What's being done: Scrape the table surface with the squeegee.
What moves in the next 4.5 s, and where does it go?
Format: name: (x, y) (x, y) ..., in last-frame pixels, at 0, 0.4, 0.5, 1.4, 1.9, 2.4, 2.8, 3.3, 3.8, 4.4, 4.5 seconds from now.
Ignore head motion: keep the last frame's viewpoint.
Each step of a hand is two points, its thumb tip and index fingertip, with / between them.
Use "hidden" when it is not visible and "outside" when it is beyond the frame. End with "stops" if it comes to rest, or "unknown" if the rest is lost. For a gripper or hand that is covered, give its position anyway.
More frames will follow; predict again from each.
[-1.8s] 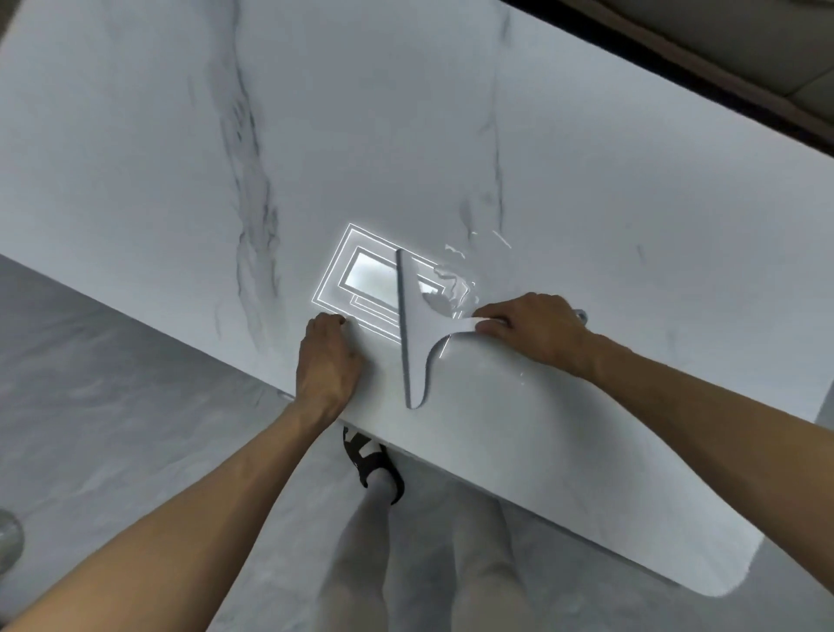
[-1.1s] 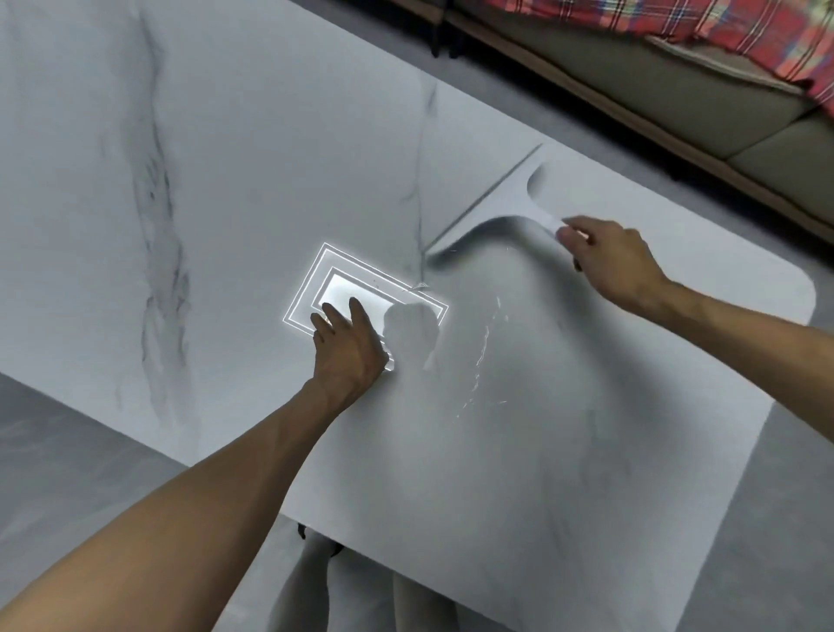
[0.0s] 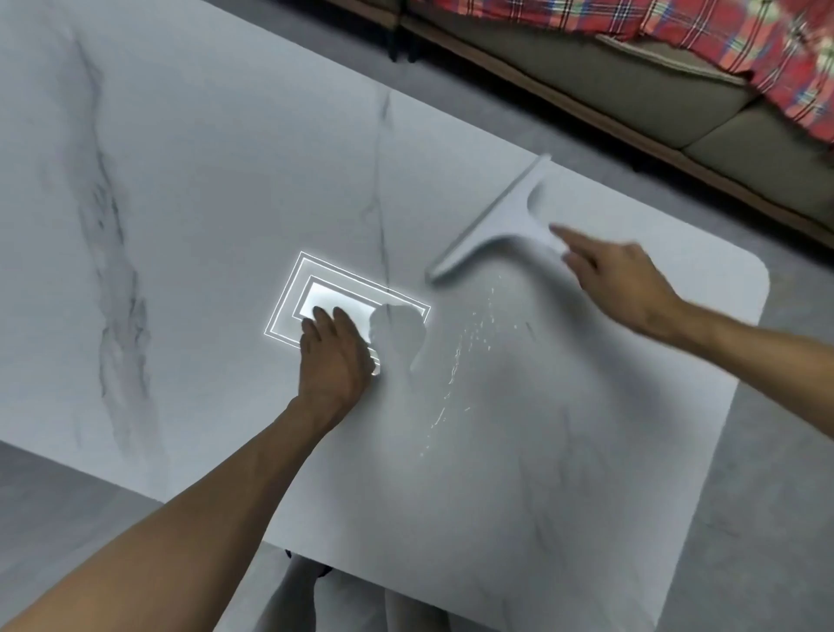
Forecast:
white squeegee: (521, 224) (510, 196) (530, 258) (596, 322) (634, 206) (542, 356) (653, 378) (654, 271) (692, 335) (692, 421) (709, 423)
left hand: (355, 347)/(337, 314) (398, 346)/(380, 304) unknown
right hand: (566, 240)/(552, 214) (544, 240)/(539, 215) (571, 300)/(565, 271) (617, 376)/(620, 345) (633, 235)/(638, 219) (583, 407)/(574, 370) (672, 423)/(670, 387) (655, 316)/(654, 281) (713, 373)/(717, 332) (711, 481)/(713, 433) (729, 475)/(727, 428)

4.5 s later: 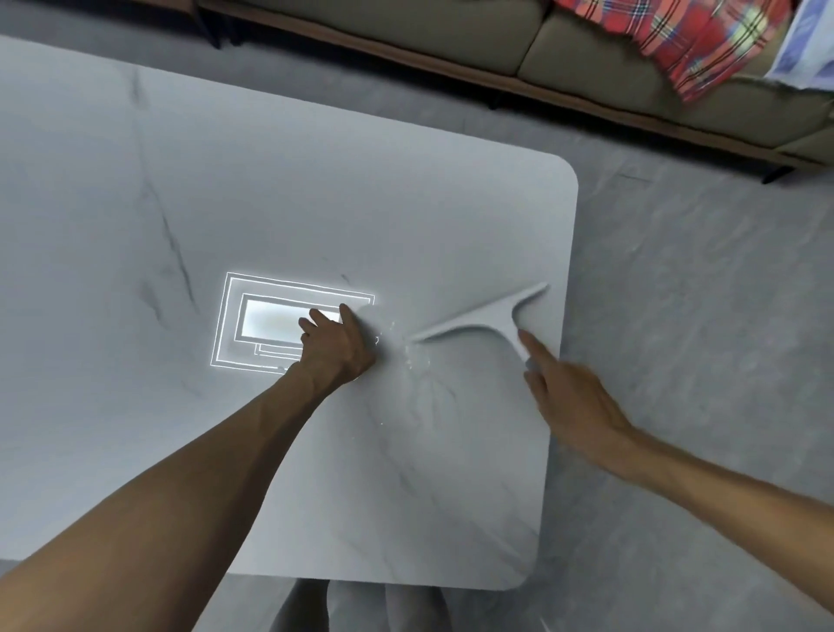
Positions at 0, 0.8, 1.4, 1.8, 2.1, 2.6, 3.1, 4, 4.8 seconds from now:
white squeegee: (504, 323) (526, 338) (322, 323) (387, 466) (293, 405) (324, 527) (247, 598) (405, 566) (356, 448)
left hand: (368, 347)/(338, 306) (358, 345)/(339, 312) (189, 453)/(183, 426) (186, 560)/(194, 521) (155, 583)/(157, 546) (192, 604)/(190, 564) (214, 604)/(199, 570) (234, 572)/(225, 543) (267, 529)/(266, 502)
right hand: (527, 367)/(523, 324) (523, 380)/(533, 339) (350, 369)/(341, 322) (436, 493)/(409, 458) (326, 436)/(315, 394) (377, 549)/(352, 513) (297, 588)/(272, 565) (449, 557)/(420, 532) (400, 454)/(383, 433)

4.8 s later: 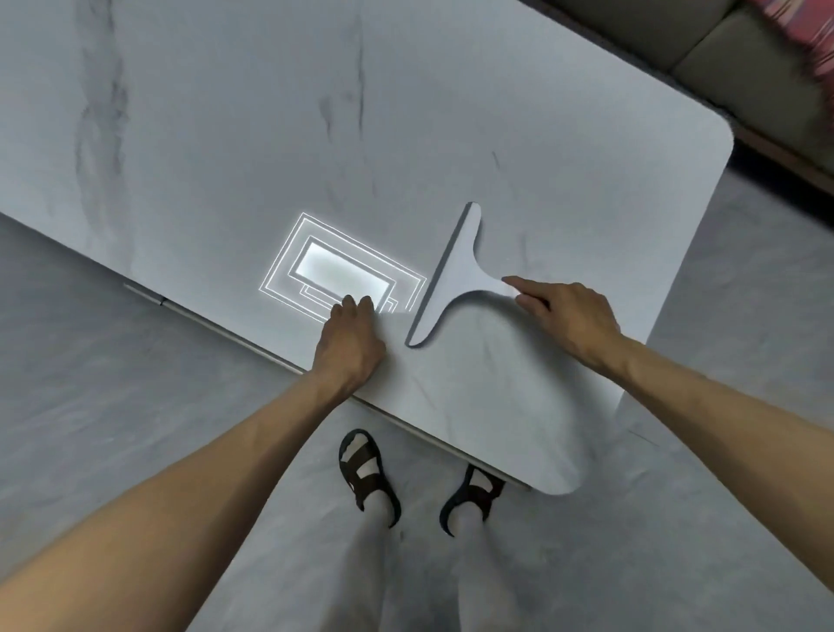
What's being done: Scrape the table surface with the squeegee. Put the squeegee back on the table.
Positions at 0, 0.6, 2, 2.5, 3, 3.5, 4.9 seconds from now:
white squeegee: (478, 280) (605, 223) (811, 323) outside hidden hidden outside
left hand: (367, 332)/(368, 316) (450, 359)/(435, 311) (541, 434)/(512, 362) unknown
right hand: (522, 293)/(506, 276) (645, 255)/(628, 232) outside unknown

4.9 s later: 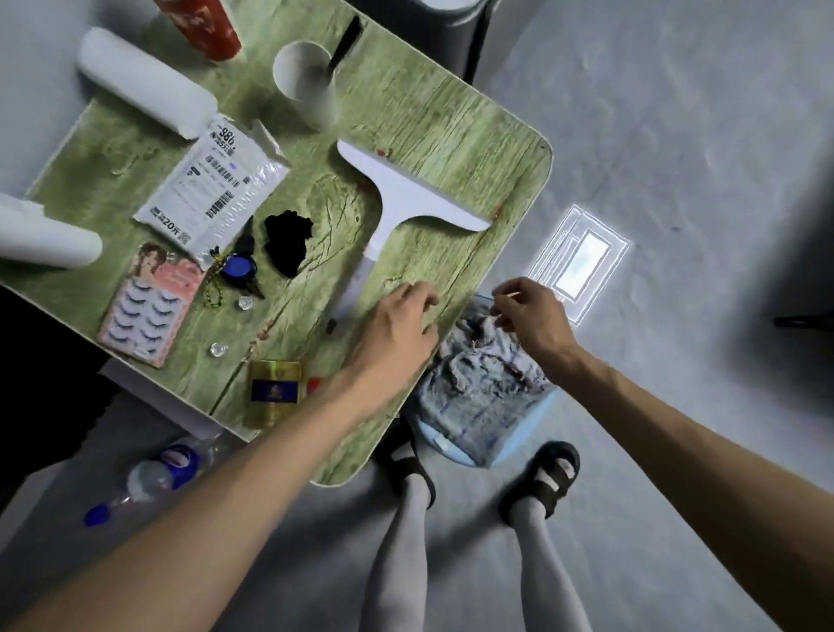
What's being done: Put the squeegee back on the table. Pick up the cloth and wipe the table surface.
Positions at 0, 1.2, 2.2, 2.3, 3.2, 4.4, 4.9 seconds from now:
gray cloth: (480, 384) outside outside outside outside outside outside
left hand: (437, 333)/(439, 310) outside unknown
right hand: (507, 310)/(505, 310) outside outside outside outside outside outside

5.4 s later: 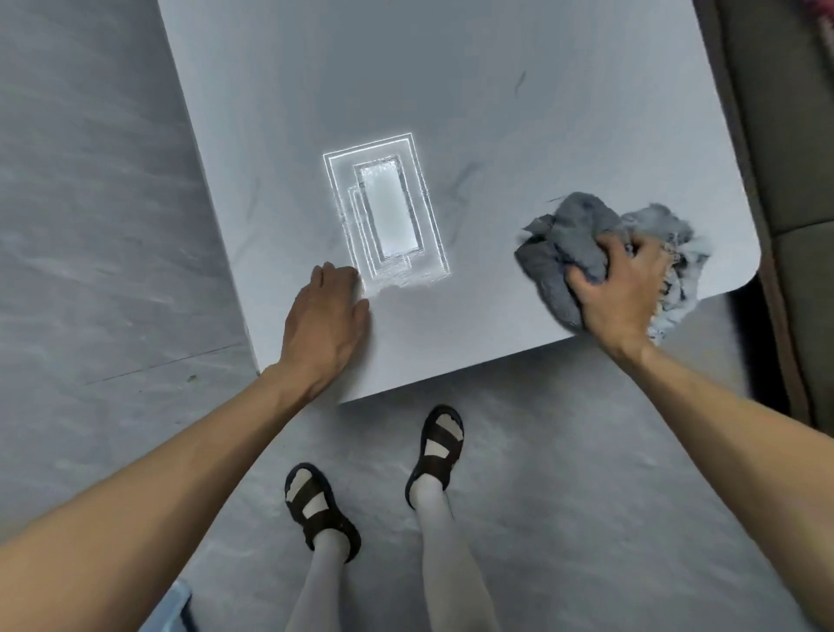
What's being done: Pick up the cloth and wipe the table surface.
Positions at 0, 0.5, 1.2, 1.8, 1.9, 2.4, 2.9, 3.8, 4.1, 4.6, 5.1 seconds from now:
gray cloth: (610, 265) (383, 329) (624, 242) (438, 231) (512, 180) (323, 283) (534, 294) (288, 333) (117, 426) outside hidden
left hand: (356, 299)/(349, 280) (264, 309)/(251, 284) (366, 290)/(367, 284) (281, 283)/(279, 262) (269, 278)/(265, 258) (236, 305)/(222, 279) (300, 322)/(304, 301) (218, 428)/(207, 397) (58, 516)/(50, 486) outside unknown
right hand: (567, 265)/(593, 247) (319, 353)/(339, 319) (580, 215)/(613, 218) (433, 256)/(428, 228) (472, 177)/(493, 150) (306, 355)/(293, 324) (489, 276)/(529, 270) (214, 334)/(233, 313) (81, 401)/(99, 390) outside unknown

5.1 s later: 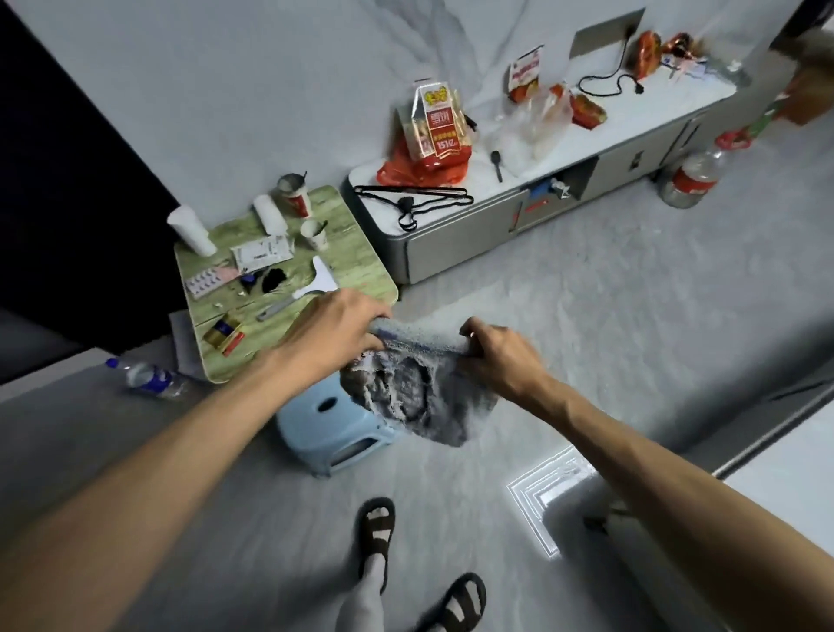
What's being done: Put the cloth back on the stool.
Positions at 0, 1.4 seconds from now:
gray cloth: (420, 382) (320, 398)
left hand: (387, 352)/(389, 327) (304, 383)/(308, 375)
right hand: (459, 367)/(467, 338) (347, 371)/(349, 364)

